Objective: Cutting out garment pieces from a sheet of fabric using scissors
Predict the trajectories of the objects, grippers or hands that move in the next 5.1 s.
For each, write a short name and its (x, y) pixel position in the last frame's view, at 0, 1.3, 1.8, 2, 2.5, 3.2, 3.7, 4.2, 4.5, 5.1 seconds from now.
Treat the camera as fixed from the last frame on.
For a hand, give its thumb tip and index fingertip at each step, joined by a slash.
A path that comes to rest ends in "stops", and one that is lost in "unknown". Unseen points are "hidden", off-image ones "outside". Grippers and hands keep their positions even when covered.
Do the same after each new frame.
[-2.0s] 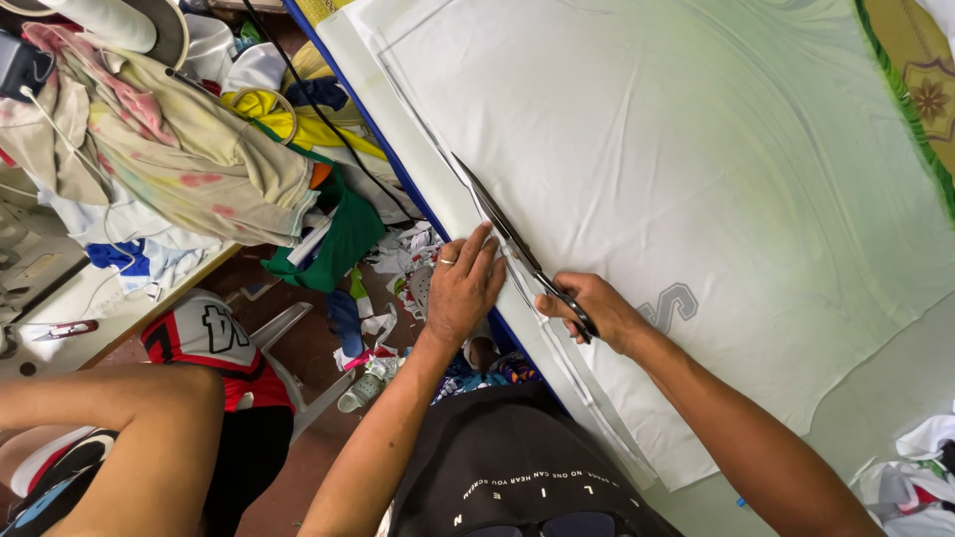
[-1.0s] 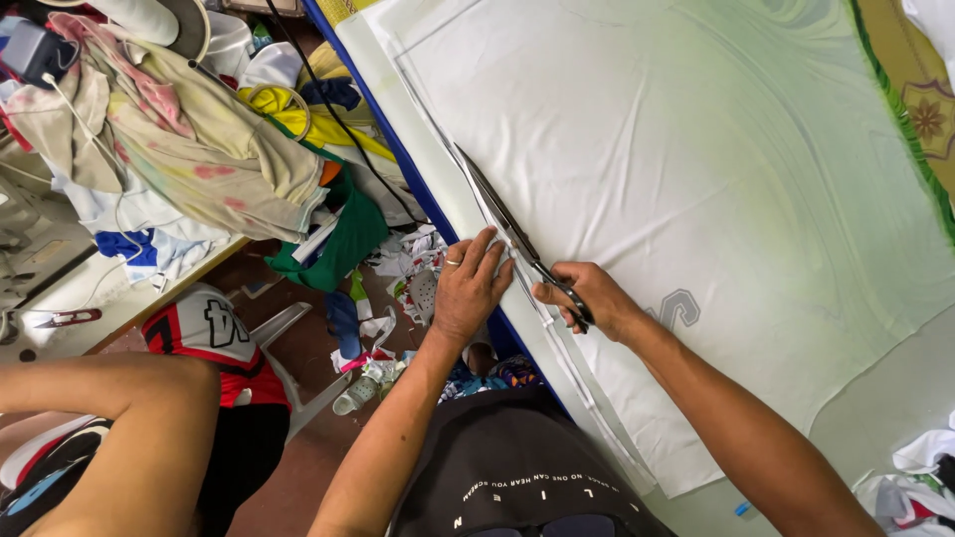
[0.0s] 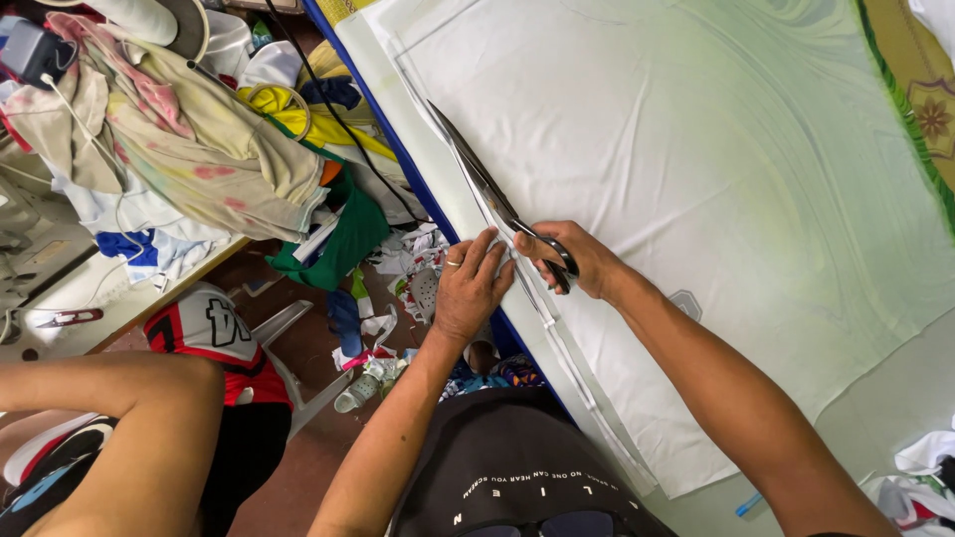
black tailor scissors: (503, 206) (483, 169) (735, 330) (837, 461) (808, 502) (808, 502) (808, 502) (808, 502) (808, 502) (812, 496)
green and white fabric panel: (712, 209) (712, 209) (712, 209) (712, 209) (712, 209) (692, 171) (692, 173) (717, 184) (757, 222) (770, 219)
thin white fabric strip: (561, 355) (554, 341) (439, 345) hidden hidden hidden hidden hidden hidden hidden
left hand: (513, 255)/(503, 249) (509, 257)/(504, 246) (361, 382)/(349, 372) (376, 372)/(373, 358) (584, 297)/(594, 277) (576, 302)/(583, 275) (630, 316)/(657, 292) (689, 320)/(704, 284) (733, 364)/(751, 327) (534, 188)/(528, 131)
right hand: (511, 236)/(536, 263) (485, 211)/(520, 221) (693, 373)/(704, 389) (774, 465)/(784, 502) (746, 497)/(757, 514) (695, 311)/(721, 301) (797, 360)/(806, 363) (843, 343)/(878, 337) (917, 376)/outside (737, 512)/(751, 523)

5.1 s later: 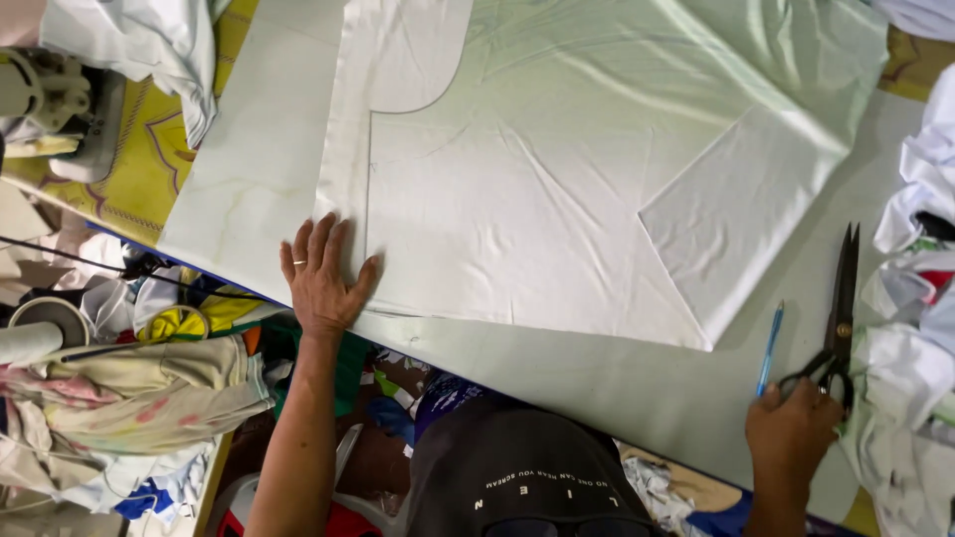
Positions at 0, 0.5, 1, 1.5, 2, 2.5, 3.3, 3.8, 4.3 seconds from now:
black tailor scissors: (842, 330) (830, 343) (498, 430) (452, 356) (447, 354) (442, 335) (432, 299) (417, 264) (392, 217)
left hand: (374, 261)/(340, 221) (385, 297)/(360, 236) (390, 295)/(359, 242) (388, 294)/(355, 245) (387, 292)/(354, 244) (389, 292)/(356, 242) stops
right hand: (775, 393)/(795, 395) (798, 405)/(809, 394) (502, 515)/(510, 494) (436, 427)/(456, 424) (432, 419)/(462, 427) (432, 394)/(462, 404) (422, 347)/(446, 360) (418, 311)/(438, 318) (388, 261)/(415, 279)

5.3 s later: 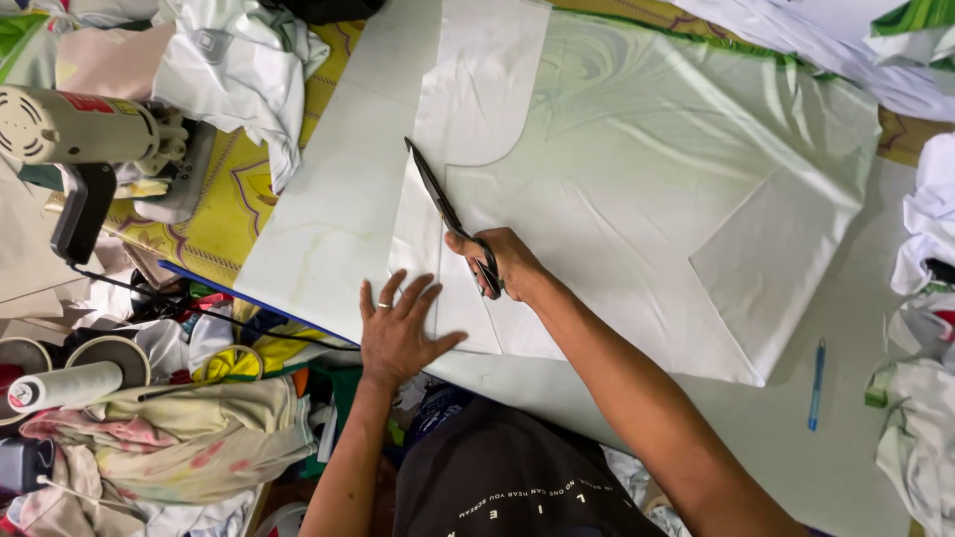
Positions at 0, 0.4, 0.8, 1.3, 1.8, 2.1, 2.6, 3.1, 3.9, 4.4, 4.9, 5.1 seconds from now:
black tailor scissors: (452, 221) (714, 349) (910, 443) (920, 441) (920, 441) (920, 441) (923, 379) (895, 442) (658, 478) (658, 492) (541, 470) (526, 432)
green and white fabric panel: (642, 194) (642, 194) (642, 194) (650, 199) (676, 162) (689, 170) (722, 204) (693, 210) (667, 201) stops
small white fabric offcut: (440, 283) (435, 299) (769, 477) (785, 463) (785, 463) (785, 463) (785, 463) (785, 463) (564, 519) (494, 478) (808, 491) (821, 477)
left hand: (461, 327)/(439, 286) (461, 357)/(457, 349) (769, 479)/(781, 457) (565, 352)/(568, 340) (563, 292)/(556, 274) (633, 328)/(627, 303) (640, 308)/(641, 297) (595, 292)/(606, 268) (573, 325)/(574, 322) (518, 442)/(514, 439) (699, 351)/(719, 335) (585, 322)/(592, 319)
right hand: (444, 240)/(471, 267) (684, 399)/(700, 410) (858, 479)/(888, 496) (774, 383)/(758, 359) (754, 255)/(778, 232) (787, 237)/(809, 206) (894, 381)/(921, 379) (846, 484)/(884, 477) (600, 507)/(628, 515) (603, 477)/(620, 498) (512, 486)/(503, 494) (493, 456)/(498, 464)

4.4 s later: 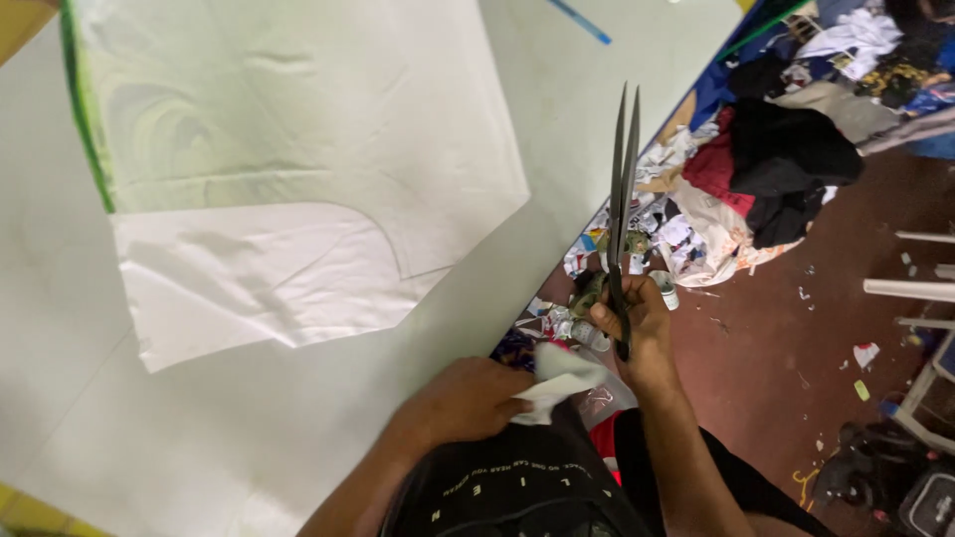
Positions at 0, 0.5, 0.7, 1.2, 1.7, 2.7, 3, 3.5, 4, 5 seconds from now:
black tailor scissors: (618, 239) (562, 337) (524, 339) (492, 313) (489, 312) (484, 273) (480, 258) (476, 229) (462, 191) (436, 162)
small white fabric offcut: (555, 382) (669, 84) (662, 58) stops
left hand: (527, 398)/(524, 390) (491, 206)/(480, 170) (426, 278)/(425, 269) (427, 312)/(421, 296) (426, 311)/(420, 295) (423, 309)/(418, 294) (422, 308)/(416, 294) (410, 305)/(399, 292) (343, 301)/(278, 297) (339, 295)/(273, 294)
right hand: (587, 306)/(611, 289) (566, 396)/(571, 390) (534, 400)/(543, 385) (491, 378)/(512, 365) (489, 371)/(513, 368) (496, 327)/(523, 331) (495, 316)/(526, 314) (503, 276)/(538, 270) (503, 229)/(534, 221) (489, 189)/(514, 168)

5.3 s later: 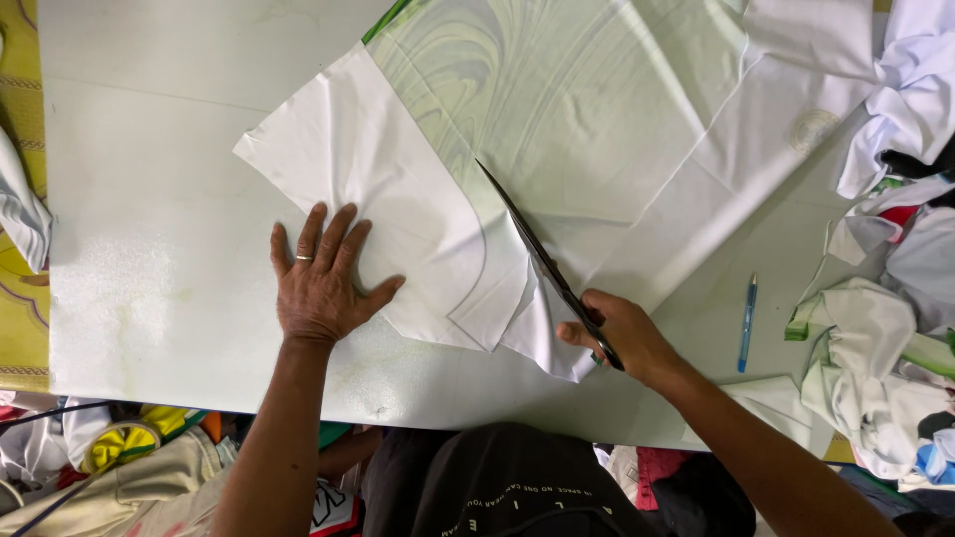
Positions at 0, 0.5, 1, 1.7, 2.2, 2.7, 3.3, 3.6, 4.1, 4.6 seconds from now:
black tailor scissors: (549, 265) (525, 225) (496, 184) (472, 150) (453, 122) (771, 335) (833, 378) stops
green and white fabric panel: (612, 142) (612, 142) (612, 142) (612, 142) (612, 142) (612, 142) (624, 126) (568, 139) (492, 185) (513, 243)
curved white and green fabric offcut: (388, 194) (388, 194) (388, 194) (388, 194) (388, 194) (356, 183) (780, 449) (920, 471) (896, 481) (896, 481)
left hand: (400, 277)/(369, 222) (400, 276)/(368, 222) (398, 277)/(366, 221) (398, 276)/(365, 221) (395, 274)/(363, 224) (344, 241)/(336, 232) (569, 362)/(594, 334) (351, 325)/(382, 304) (204, 332)/(217, 309) (229, 258)/(221, 234)
right hand: (554, 327)/(583, 335) (530, 288)/(568, 294) (506, 251)/(547, 256) (475, 207)/(520, 213) (456, 185)/(499, 188) (715, 363)/(742, 379) (785, 450)/(814, 441) (839, 435)/(873, 438) (586, 373)/(574, 365) (616, 368)/(620, 349)

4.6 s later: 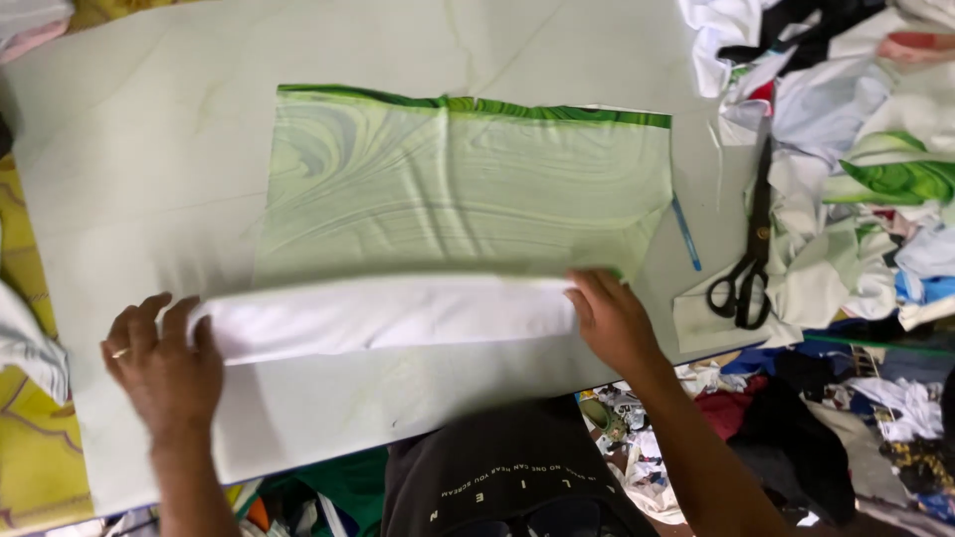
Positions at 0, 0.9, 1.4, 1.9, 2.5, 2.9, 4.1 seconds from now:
black tailor scissors: (757, 239) (757, 239) (760, 234) (766, 241) (702, 348) (706, 325) (642, 358)
green and white fabric panel: (448, 231) (343, 245) (334, 256) (362, 266) (370, 281) stops
left hand: (214, 324)/(202, 305) (286, 283)/(228, 239) (450, 348)/(415, 300) (547, 354)/(519, 314) (549, 348)/(525, 313) (549, 349)/(523, 314) (544, 347)/(504, 318)
right hand: (574, 300)/(570, 282) (536, 340)/(535, 318) (717, 301)/(739, 291) (760, 302)/(766, 295) (751, 410)/(738, 376) (751, 358)/(733, 370) (682, 412)/(679, 391)

